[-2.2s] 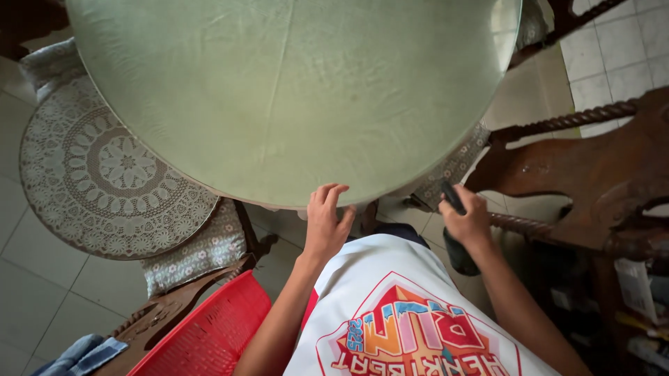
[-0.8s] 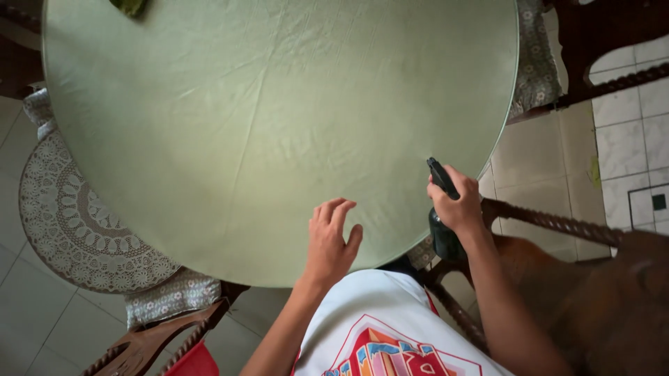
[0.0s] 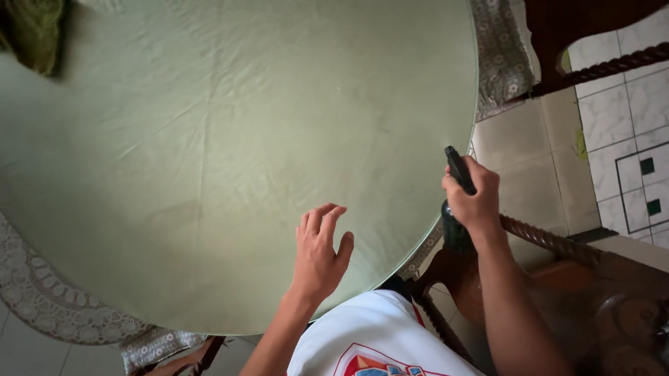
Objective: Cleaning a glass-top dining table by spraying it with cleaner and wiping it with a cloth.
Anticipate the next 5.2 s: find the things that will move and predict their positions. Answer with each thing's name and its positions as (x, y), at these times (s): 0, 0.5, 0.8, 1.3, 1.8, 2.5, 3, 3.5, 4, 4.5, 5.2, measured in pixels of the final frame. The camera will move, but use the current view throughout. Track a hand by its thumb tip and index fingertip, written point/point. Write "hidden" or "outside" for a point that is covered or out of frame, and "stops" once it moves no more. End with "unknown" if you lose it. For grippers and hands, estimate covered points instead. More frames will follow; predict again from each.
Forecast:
dark spray bottle: (457, 204) (451, 242) (428, 295) outside outside outside outside outside outside outside outside
left hand: (347, 234)/(347, 208) (341, 274)/(340, 250) (317, 338)/(315, 317) outside outside outside outside outside outside outside (642, 185)/(623, 177)
right hand: (446, 181)/(445, 177) (439, 215)/(440, 208) (411, 264)/(413, 260) (356, 359)/(357, 350) outside outside outside outside outside outside (654, 142)/(635, 145)

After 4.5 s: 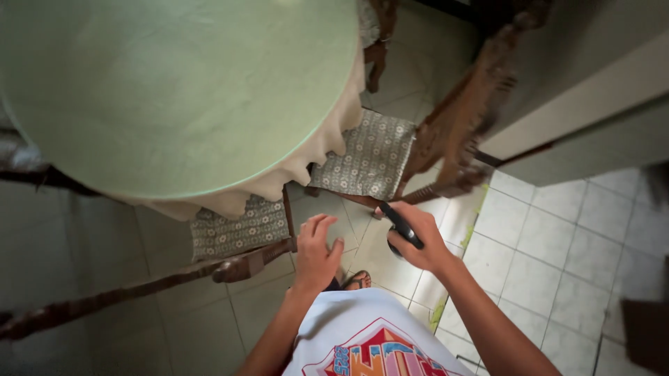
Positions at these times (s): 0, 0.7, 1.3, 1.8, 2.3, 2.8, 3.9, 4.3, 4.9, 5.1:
dark spray bottle: (400, 233) (320, 166) (317, 110) (334, 71) (319, 28) (325, 7) (357, 75) (338, 93) (310, 131) (299, 137)
left hand: (340, 239)/(339, 220) (299, 201)/(288, 182) (269, 159)/(256, 149) (263, 118)/(251, 108) (268, 57)/(260, 39) (284, 28)/(280, 11) (293, 65)/(288, 49) (285, 93)/(277, 78) (271, 136)/(258, 126) (276, 156)/(261, 147)
right hand: (387, 233)/(379, 210) (306, 163)/(294, 154) (300, 100)/(297, 101) (322, 63)/(318, 62) (312, 24)/(305, 22) (318, 5)/(314, 1) (344, 71)/(344, 70) (329, 93)/(330, 91) (307, 134)/(304, 129) (293, 140)/(292, 134)

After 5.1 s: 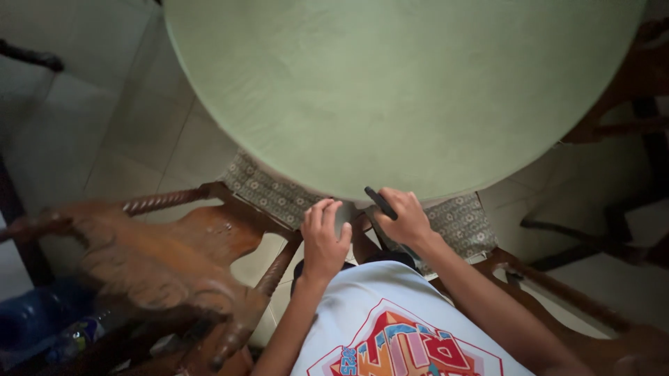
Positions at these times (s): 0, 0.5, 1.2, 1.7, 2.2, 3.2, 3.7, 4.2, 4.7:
dark spray bottle: (385, 216) (380, 227) (329, 347) (284, 374) (266, 363) (63, 315) (114, 256) (137, 233) (145, 239)
left hand: (348, 225)/(343, 203) (314, 290)/(310, 269) outside/(274, 364) outside outside outside outside outside outside
right hand: (377, 213)/(381, 207) (361, 208)/(364, 201) (314, 358)/(307, 338) outside/(258, 368) outside/(243, 352) (101, 332)/(113, 283) (74, 290)/(90, 261) (89, 250)/(106, 254) (121, 252)/(144, 260)

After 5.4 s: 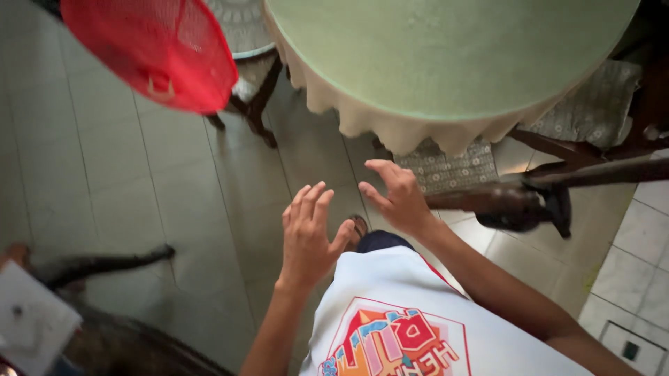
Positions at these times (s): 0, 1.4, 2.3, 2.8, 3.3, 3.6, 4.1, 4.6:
left hand: (354, 222)/(334, 192) (240, 198)/(269, 181) (36, 99)/(66, 73) outside outside outside outside outside
right hand: (361, 185)/(366, 167) (265, 207)/(292, 217) (67, 115)/(102, 124) outside outside outside outside outside

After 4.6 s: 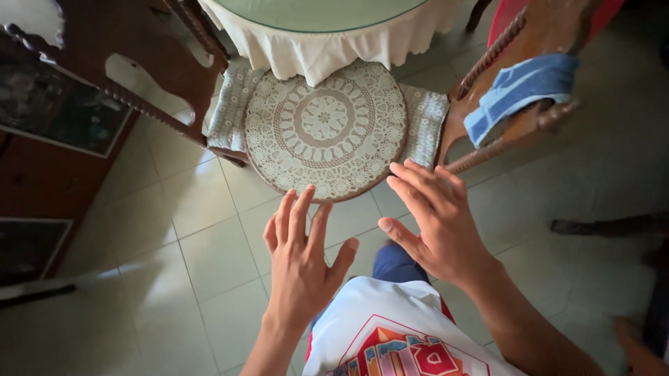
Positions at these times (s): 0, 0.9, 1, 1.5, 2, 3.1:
left hand: (356, 241)/(331, 202) (137, 126)/(120, 94) (103, 124)/(87, 92) outside outside outside
right hand: (381, 224)/(389, 178) (131, 97)/(141, 58) (100, 92)/(112, 55) outside outside outside

